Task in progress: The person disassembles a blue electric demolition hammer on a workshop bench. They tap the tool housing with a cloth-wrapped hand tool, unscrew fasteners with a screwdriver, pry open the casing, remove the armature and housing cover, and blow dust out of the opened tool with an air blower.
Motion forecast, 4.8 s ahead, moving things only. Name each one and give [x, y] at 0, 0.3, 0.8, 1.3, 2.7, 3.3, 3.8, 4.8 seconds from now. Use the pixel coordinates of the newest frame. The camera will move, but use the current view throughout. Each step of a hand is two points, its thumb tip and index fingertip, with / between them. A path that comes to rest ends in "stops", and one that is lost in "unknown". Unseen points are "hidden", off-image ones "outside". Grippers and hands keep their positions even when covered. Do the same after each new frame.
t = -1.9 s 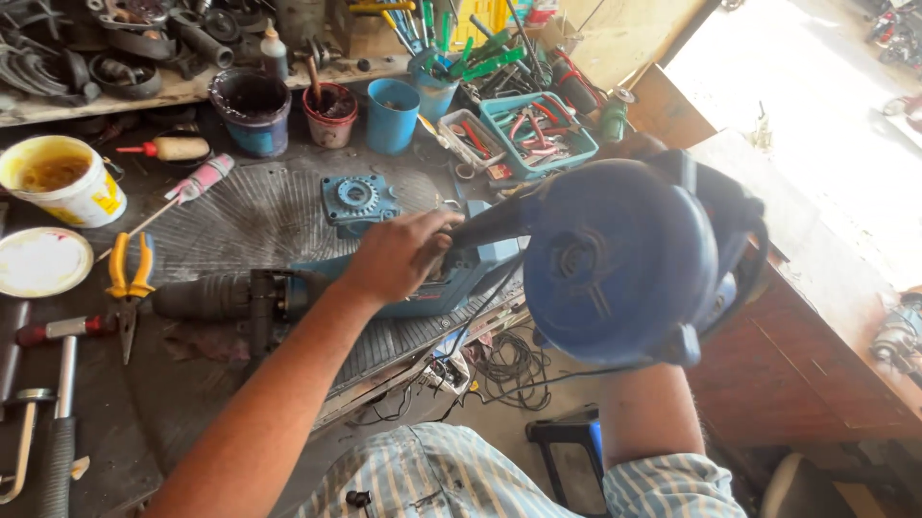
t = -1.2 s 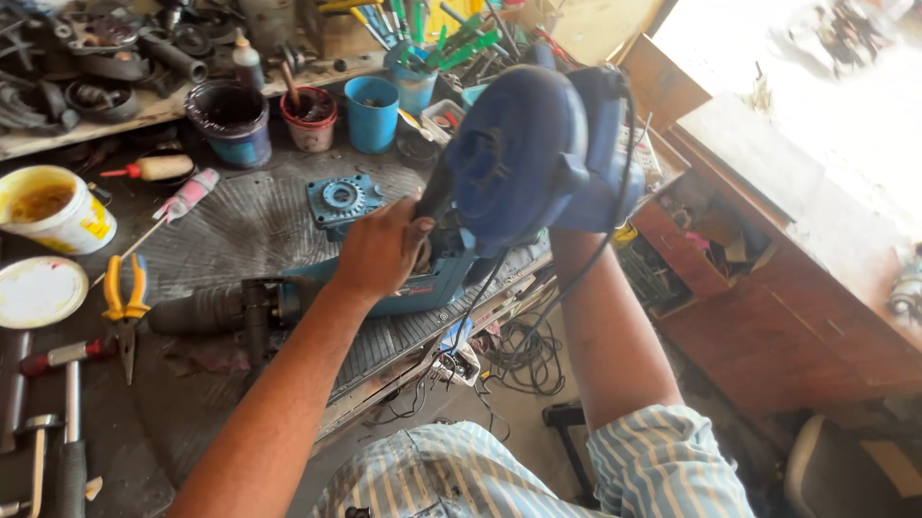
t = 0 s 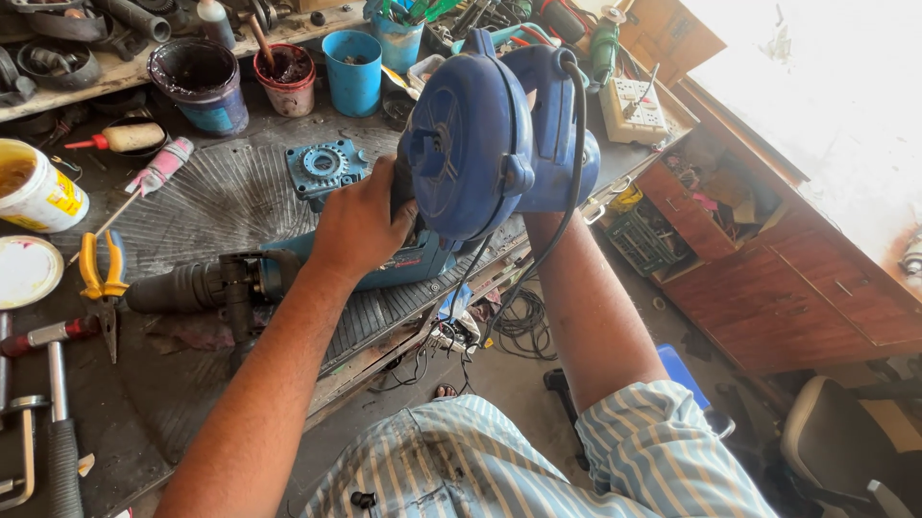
blue electric air blower: [487, 144] [488, 142] [510, 122] [587, 83] [475, 149] [470, 160] [487, 172] [496, 185]
blue demolition hammer body: [360, 268] [365, 267] [374, 261] [385, 256] [362, 261] stops
left hand: [414, 206]/[395, 158] [416, 207]/[395, 158] [409, 182]/[404, 158] [410, 186]/[411, 172] [325, 84]/[395, 13] [404, 123]/[462, 58] [526, 102]/[495, 161] [526, 150]/[498, 159]
right hand: [509, 90]/[515, 82] [511, 90]/[517, 81] [527, 78]/[533, 67] [488, 68]/[494, 44] [498, 67]/[495, 47] [480, 83]/[475, 58] [465, 102]/[458, 74] [461, 107]/[449, 75]

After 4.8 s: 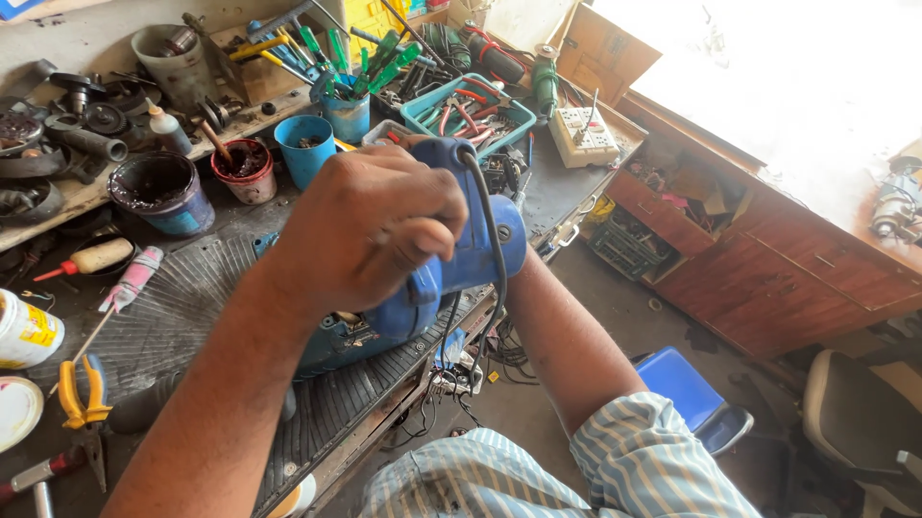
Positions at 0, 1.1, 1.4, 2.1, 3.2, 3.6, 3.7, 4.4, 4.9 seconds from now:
blue electric air blower: [454, 245] [469, 249] [454, 241] [438, 236] [742, 188] [714, 224] [702, 216] [580, 242] [539, 273]
left hand: [449, 245]/[438, 237] [459, 296]/[493, 215] [351, 296]/[473, 184] [282, 221]/[336, 205] [373, 262]/[365, 241] [315, 330]/[311, 325] [299, 338]/[291, 332] [563, 275]/[531, 255] [500, 257]/[498, 246]
right hand: [405, 182]/[390, 153] [436, 147]/[414, 124] [453, 136]/[428, 123] [453, 143]/[434, 132] [703, 157]/[691, 149] [694, 195]/[695, 185] [673, 185]/[673, 177] [572, 220]/[576, 199] [625, 242]/[592, 213]

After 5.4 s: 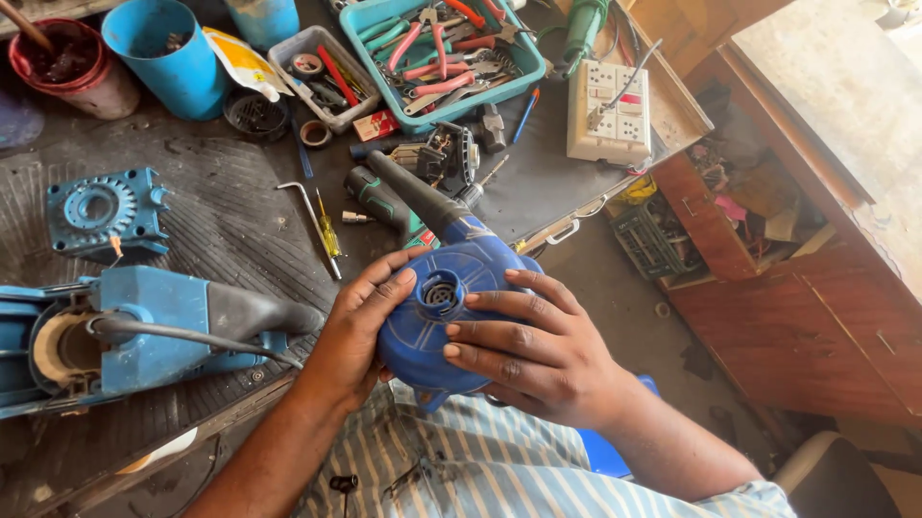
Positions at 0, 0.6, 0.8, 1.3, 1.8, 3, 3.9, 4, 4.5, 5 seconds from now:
blue electric air blower: [454, 305] [451, 309] [446, 326] [446, 321] [490, 325] [574, 149] [540, 160] stops
blue demolition hammer body: [122, 335] [122, 335] [122, 335] [122, 335] [122, 335] [122, 335] [122, 335] [122, 335] [164, 385] [186, 393]
left hand: [407, 273]/[430, 252] [417, 378]/[431, 341] [421, 390]/[437, 362] [441, 396]/[447, 392] [457, 420]/[459, 418] [316, 420]/[317, 402] [62, 400]/outside [61, 389]/outside [154, 464]/[122, 359] [179, 511]/[118, 401]
right hand: [477, 388]/[454, 347] [477, 365]/[478, 354] [461, 393]/[482, 349] [546, 287]/[476, 296] [577, 250]/[530, 255] [611, 130]/[661, 114] [378, 340]/[379, 239] [349, 350]/[342, 234] [313, 458]/[342, 393] outside/[332, 440]

